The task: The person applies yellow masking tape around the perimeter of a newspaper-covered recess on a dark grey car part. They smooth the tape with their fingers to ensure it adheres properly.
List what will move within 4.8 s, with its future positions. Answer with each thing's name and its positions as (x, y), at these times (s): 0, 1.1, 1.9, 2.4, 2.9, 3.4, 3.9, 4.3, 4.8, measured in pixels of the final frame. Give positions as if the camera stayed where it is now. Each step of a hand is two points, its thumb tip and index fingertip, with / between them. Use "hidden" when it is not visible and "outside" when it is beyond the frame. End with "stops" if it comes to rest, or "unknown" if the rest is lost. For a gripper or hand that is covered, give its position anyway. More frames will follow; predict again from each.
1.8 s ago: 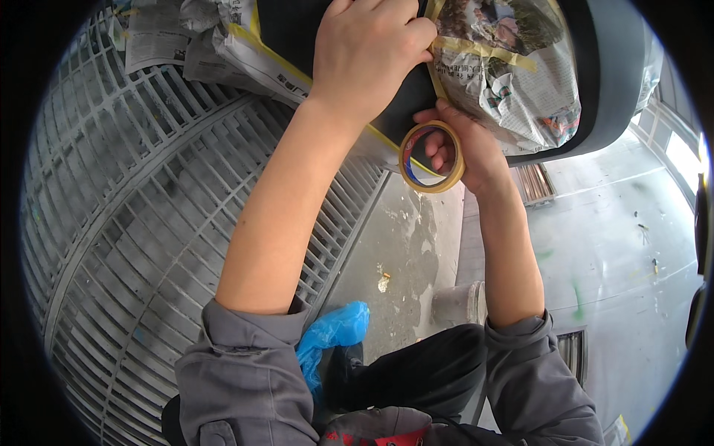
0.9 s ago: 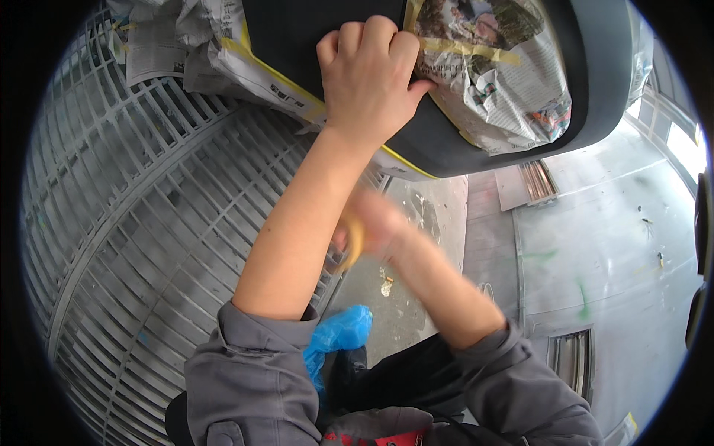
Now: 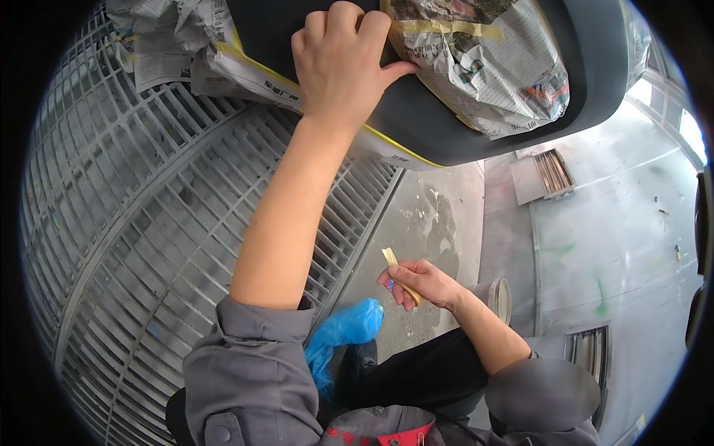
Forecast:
roll of yellow masking tape: (403, 287) (383, 265) (513, 195) (548, 187) (581, 80) (571, 26) (552, 21) outside outside
left hand: (401, 63)/(386, 30) (371, 71)/(391, 45) (536, 158)/(518, 169) (551, 168)/(552, 161) outside outside outside outside outside
right hand: (389, 266)/(379, 283) (377, 257)/(365, 271) (519, 197)/(497, 203) (537, 188)/(516, 171) (588, 78)/(567, 39) (572, 19)/outside (551, 10)/outside outside outside

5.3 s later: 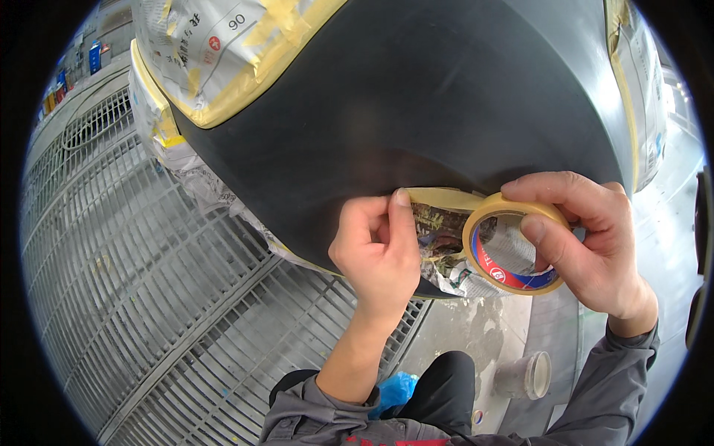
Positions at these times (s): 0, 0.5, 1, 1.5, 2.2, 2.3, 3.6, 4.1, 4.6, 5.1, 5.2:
roll of yellow masking tape: (515, 243) (514, 242) (520, 244) (565, 248) (564, 242) (565, 242) (566, 246) (562, 253) stops
left hand: (400, 193)/(393, 210) (378, 215)/(386, 192) (390, 231)/(401, 189) (407, 235)/(413, 191) (437, 245)/(421, 194) (439, 243)/(422, 193) (453, 253)/(435, 194) (460, 247)/(436, 192) (463, 248)/(445, 195) (445, 249)/(425, 193) (445, 250)/(425, 194)
right hand: (531, 223)/(509, 192) (522, 220)/(501, 188) (531, 234)/(511, 203) (565, 231)/(552, 211) (569, 221)/(553, 199) (569, 224)/(553, 202) (569, 247)/(552, 216) (558, 250)/(548, 226) (549, 243)/(544, 221) (554, 247)/(546, 222) (563, 245)/(550, 218)

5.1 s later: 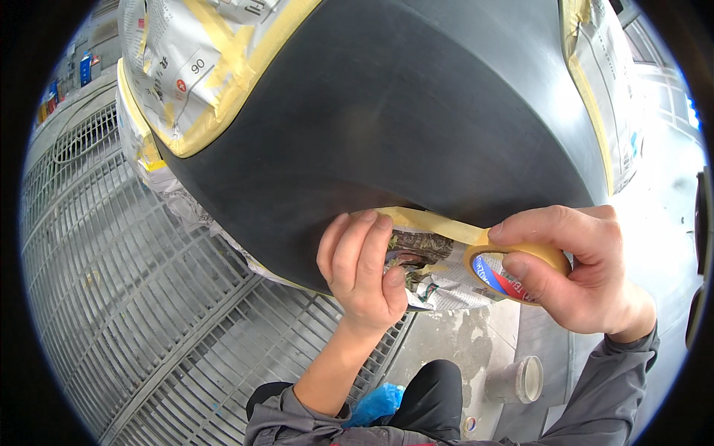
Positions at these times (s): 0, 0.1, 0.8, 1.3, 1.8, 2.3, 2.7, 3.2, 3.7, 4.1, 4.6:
roll of yellow masking tape: (515, 271) (516, 268) (517, 266) (513, 264) (507, 270) (506, 269) (507, 263) (504, 275) (505, 277) stops
left hand: (406, 266)/(386, 212) (406, 267)/(386, 213) (422, 260)/(394, 211) (420, 252)/(391, 209) (425, 260)/(403, 212) (423, 253)/(401, 212) (414, 253)/(400, 212) (426, 249)/(408, 212) (429, 248)/(409, 212) (427, 249)/(416, 213) (434, 250)/(415, 212)
right hand: (509, 262)/(500, 238) (517, 259)/(502, 234) (521, 260)/(507, 234) (508, 257)/(500, 239) (506, 267)/(496, 245) (503, 269)/(495, 247) (505, 262)/(495, 244) (520, 278)/(491, 251) (511, 278)/(487, 244) (508, 283)/(487, 246) (508, 280)/(481, 241)

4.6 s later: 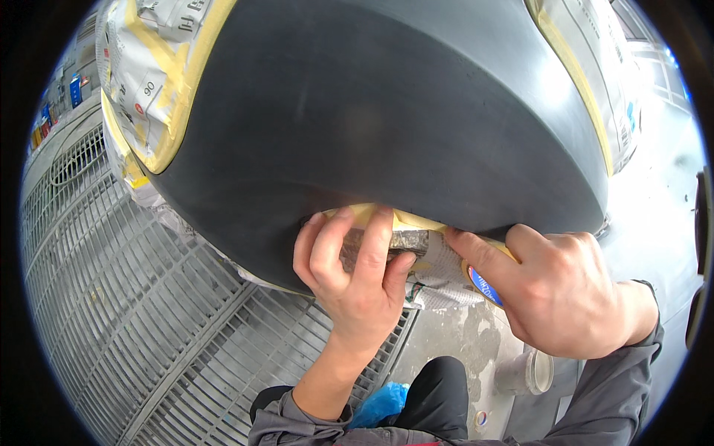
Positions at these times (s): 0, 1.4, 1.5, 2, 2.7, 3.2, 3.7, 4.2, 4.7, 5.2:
roll of yellow masking tape: (490, 279) (486, 266) (487, 264) (479, 274) (479, 272) (476, 274) (492, 282) (541, 292) stops
left hand: (413, 248)/(388, 209) (412, 244)/(398, 211) (412, 244)/(402, 212) (403, 237)/(388, 207) (327, 233)/(320, 210) (406, 236)/(397, 206) (420, 239)/(409, 211) (407, 233)/(396, 205) (398, 230)/(403, 205) (413, 233)/(420, 211)
right hand: (496, 276)/(462, 235) (497, 272)/(460, 229) (498, 273)/(461, 229) (497, 273)/(458, 224) (491, 269)/(465, 220) (490, 269)/(457, 223) (496, 272)/(469, 235) (539, 281)/(517, 255) (543, 269)/(515, 246) (543, 268)/(515, 244)

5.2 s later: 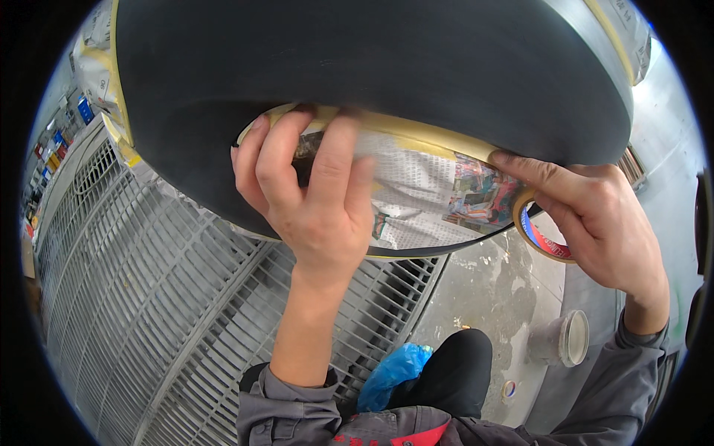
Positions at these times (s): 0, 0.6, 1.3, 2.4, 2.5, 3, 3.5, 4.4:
roll of yellow masking tape: (546, 226) (534, 227) (531, 225) (525, 224) (525, 224) (529, 226) (532, 229) (552, 222)
left hand: (362, 152)/(352, 120) (382, 156)/(363, 123) (427, 170)/(402, 137) (480, 188)/(460, 152) (479, 188)/(467, 153) (395, 155)/(382, 124) (309, 149)/(295, 108) (470, 197)/(452, 139)
right hand: (553, 193)/(507, 159) (548, 200)/(504, 154) (547, 206)/(507, 156) (534, 209)/(506, 161) (532, 206)/(501, 158) (538, 197)/(502, 151) (540, 196)/(503, 155) (553, 217)/(532, 178)

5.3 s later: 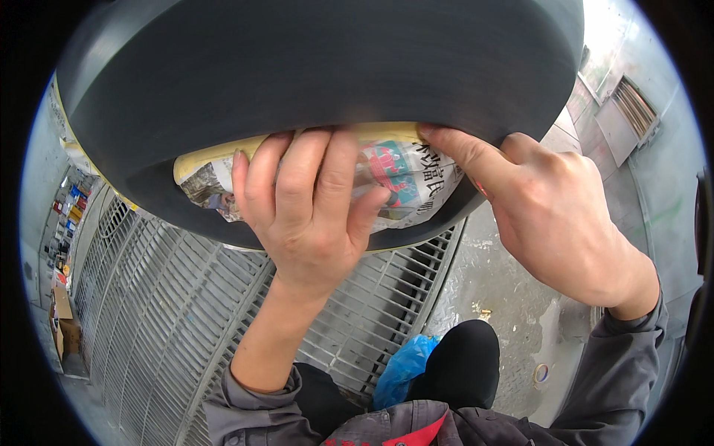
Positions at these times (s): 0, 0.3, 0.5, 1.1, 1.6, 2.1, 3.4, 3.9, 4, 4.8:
left hand: (388, 187)/(349, 130) (399, 186)/(359, 126) (404, 186)/(363, 127) (431, 187)/(396, 125) (430, 183)/(395, 125) (435, 183)/(400, 124) (434, 183)/(408, 130) (425, 179)/(409, 124) (425, 179)/(411, 126) (431, 180)/(411, 126)
right hand: (508, 182)/(437, 126) (507, 181)/(436, 126) (505, 183)/(437, 127) (503, 186)/(442, 131) (495, 190)/(440, 130) (504, 197)/(449, 139) (504, 196)/(449, 141) (499, 197)/(449, 138) (497, 196)/(447, 140) (499, 200)/(454, 143)

